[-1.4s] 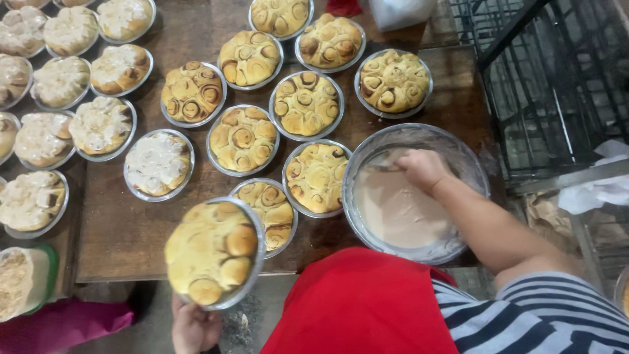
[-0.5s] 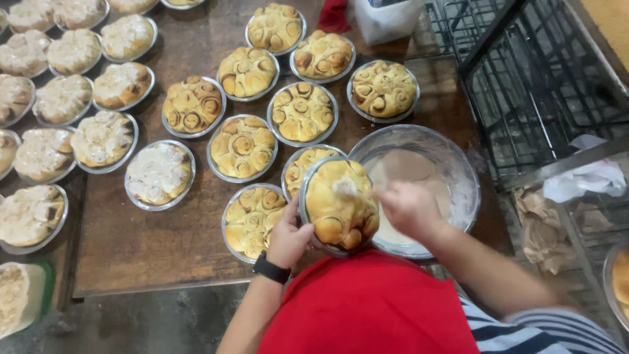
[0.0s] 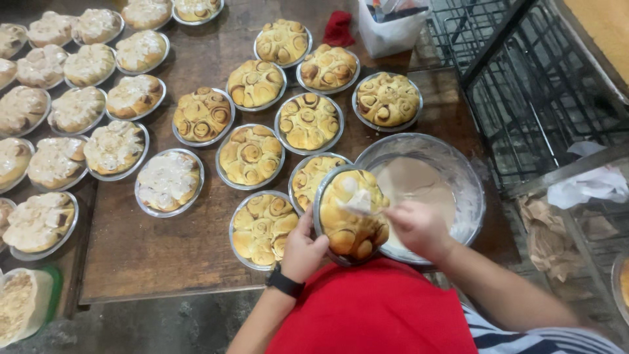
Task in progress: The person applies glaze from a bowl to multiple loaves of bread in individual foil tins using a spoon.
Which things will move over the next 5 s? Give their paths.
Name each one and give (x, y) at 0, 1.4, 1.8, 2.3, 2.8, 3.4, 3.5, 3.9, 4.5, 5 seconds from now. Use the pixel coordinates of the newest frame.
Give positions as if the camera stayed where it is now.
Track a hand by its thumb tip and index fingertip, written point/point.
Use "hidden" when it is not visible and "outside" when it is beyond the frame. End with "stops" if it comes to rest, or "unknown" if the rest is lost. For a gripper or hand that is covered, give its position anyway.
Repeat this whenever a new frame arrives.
bread loaf in foil tin: (351, 214) (353, 211) (352, 212) (350, 212) (350, 215) (338, 216) (339, 215) (343, 215) stops
metal spoon: (362, 209) (356, 205) (361, 211) (368, 190) (359, 188) (404, 204) (393, 188) (373, 186) stops
left hand: (325, 236)/(316, 200) (328, 234)/(320, 200) (324, 234)/(316, 202) (323, 238)/(314, 204) (323, 242)/(312, 207) (314, 250)/(300, 210) (316, 250)/(301, 209) (316, 250)/(301, 210) (318, 249)/(305, 208) (319, 249)/(307, 207)
right hand: (393, 213)/(386, 206) (388, 211)/(374, 207) (391, 218)/(378, 215) (388, 195)/(390, 193) (383, 194)/(379, 189) (424, 207)/(422, 208) (412, 198)/(409, 196) (400, 192)/(398, 187) (398, 200)/(396, 195) (392, 202)/(380, 194)

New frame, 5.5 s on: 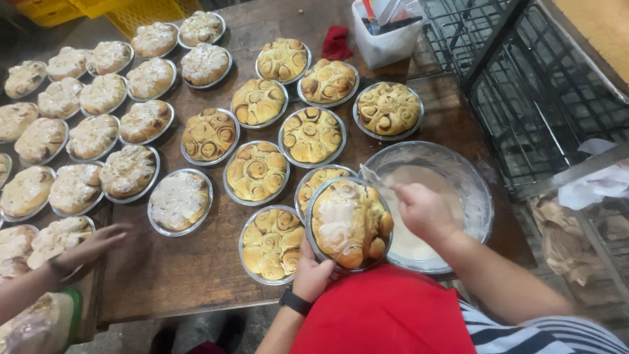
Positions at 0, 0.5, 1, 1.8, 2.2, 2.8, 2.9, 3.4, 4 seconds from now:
metal spoon: (374, 179) (350, 214) (418, 209) (363, 223) (409, 212) (433, 198) (421, 213) (372, 211) (440, 202)
right hand: (400, 199)/(393, 191) (379, 229)/(369, 221) (439, 215)/(433, 214) (392, 222)/(385, 219) (427, 211)/(416, 210) (453, 204)/(446, 201) (446, 218)/(437, 215) (393, 223)/(383, 220) (461, 214)/(452, 208)

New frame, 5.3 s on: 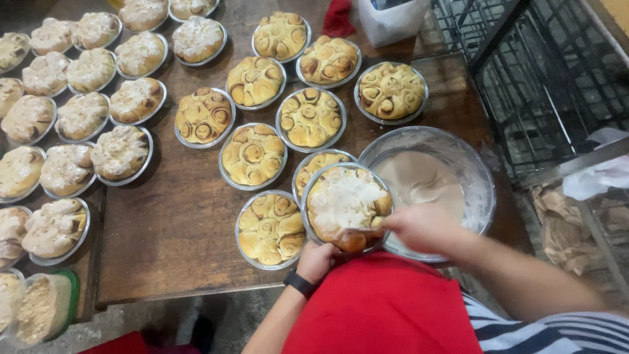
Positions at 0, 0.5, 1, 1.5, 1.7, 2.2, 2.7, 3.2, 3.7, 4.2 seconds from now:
bread loaf in foil tin: (347, 208) (344, 207) (335, 202) (329, 199) (331, 198) (331, 197) (329, 193) (332, 189) (329, 187) (332, 181)
metal spoon: (362, 229) (369, 202) (380, 212) (419, 199) (377, 187) (364, 208) (364, 209) (368, 196) (370, 211) (410, 209)
left hand: (335, 248)/(339, 230) (333, 247)/(334, 227) (327, 245)/(332, 227) (327, 241)/(331, 225) (328, 241)/(330, 224) (326, 239)/(330, 223) (327, 234)/(328, 216) (327, 230)/(321, 211) (330, 228)/(320, 209) (320, 211)/(313, 193)
right hand: (396, 227)/(382, 222) (401, 213)/(385, 209) (412, 215)/(398, 212) (442, 207)/(436, 206) (398, 197)/(390, 190) (394, 211)/(383, 208) (390, 211)/(383, 206) (396, 209)/(386, 207) (404, 225)/(393, 219) (435, 219)/(426, 218)

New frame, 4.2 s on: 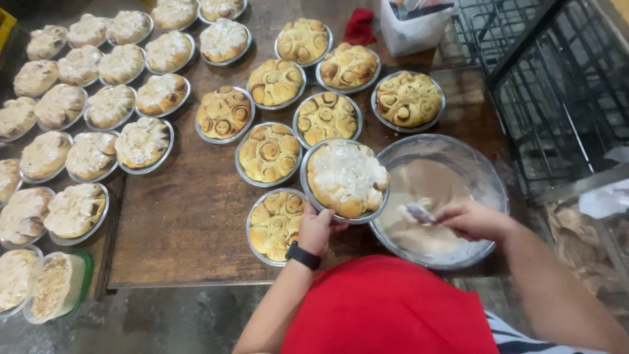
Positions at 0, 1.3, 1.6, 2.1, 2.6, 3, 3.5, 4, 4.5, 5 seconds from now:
bread loaf in foil tin: (345, 181) (359, 194) (358, 196) (351, 193) (358, 204) (347, 201) (319, 192) (155, 213) (126, 214) (126, 214)
metal spoon: (421, 214) (360, 195) (368, 163) (391, 215) (386, 162) (399, 172) (420, 178) (418, 206) (426, 199) (451, 173)
left hand: (331, 210)/(326, 192) (334, 215)/(334, 202) (331, 218)/(333, 202) (328, 219)/(330, 203) (329, 225)/(331, 209) (323, 223)/(325, 206) (301, 214)/(302, 199) (183, 222)/(187, 217) (271, 249)/(273, 258) (273, 264)/(270, 259)
right hand: (446, 226)/(437, 225) (381, 193)/(379, 191) (392, 173)/(391, 174) (417, 217)/(415, 221) (410, 168)/(410, 171) (418, 183)/(421, 181) (441, 192)/(444, 188) (420, 216)/(422, 207) (439, 212)/(436, 203) (470, 181)/(467, 178)

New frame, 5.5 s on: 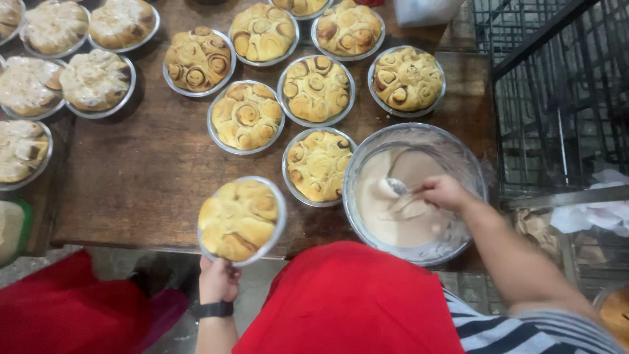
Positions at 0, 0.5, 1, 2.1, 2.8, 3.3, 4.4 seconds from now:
bread loaf in foil tin: (241, 221) (335, 204) (345, 201) (345, 202) (344, 202) (349, 202) (349, 206)
metal spoon: (398, 188) (353, 181) (352, 198) (370, 183) (377, 165) (353, 197) (358, 180)
left hand: (227, 257)/(221, 241) (303, 217)/(298, 179) (314, 216)/(311, 177) (312, 220)/(306, 181) (313, 218)/(305, 179) (323, 218)/(318, 178) (319, 222)/(314, 184)
right hand: (422, 196)/(417, 191) (384, 198)/(375, 191) (389, 209)/(378, 203) (397, 192)/(390, 182) (399, 178)/(395, 171) (379, 224)/(367, 210) (387, 188)/(377, 183)

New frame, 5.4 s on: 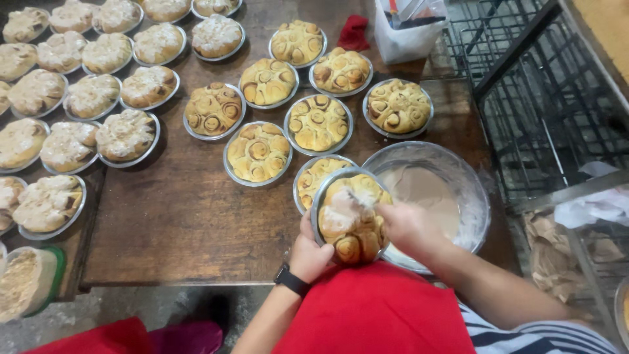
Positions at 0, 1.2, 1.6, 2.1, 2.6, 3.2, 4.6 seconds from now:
metal spoon: (358, 201) (366, 195) (354, 201) (376, 195) (358, 180) (339, 180) (401, 201)
left hand: (328, 242)/(313, 205) (318, 246)/(310, 219) (323, 244)/(315, 220) (318, 246)/(311, 220) (321, 244)/(313, 217) (319, 245)/(312, 219) (319, 252)/(313, 227)
right hand: (389, 215)/(380, 207) (398, 212)/(390, 203) (388, 213)/(376, 205) (392, 209)/(386, 205) (383, 188)/(379, 186) (366, 186)/(360, 184) (416, 218)/(410, 215)

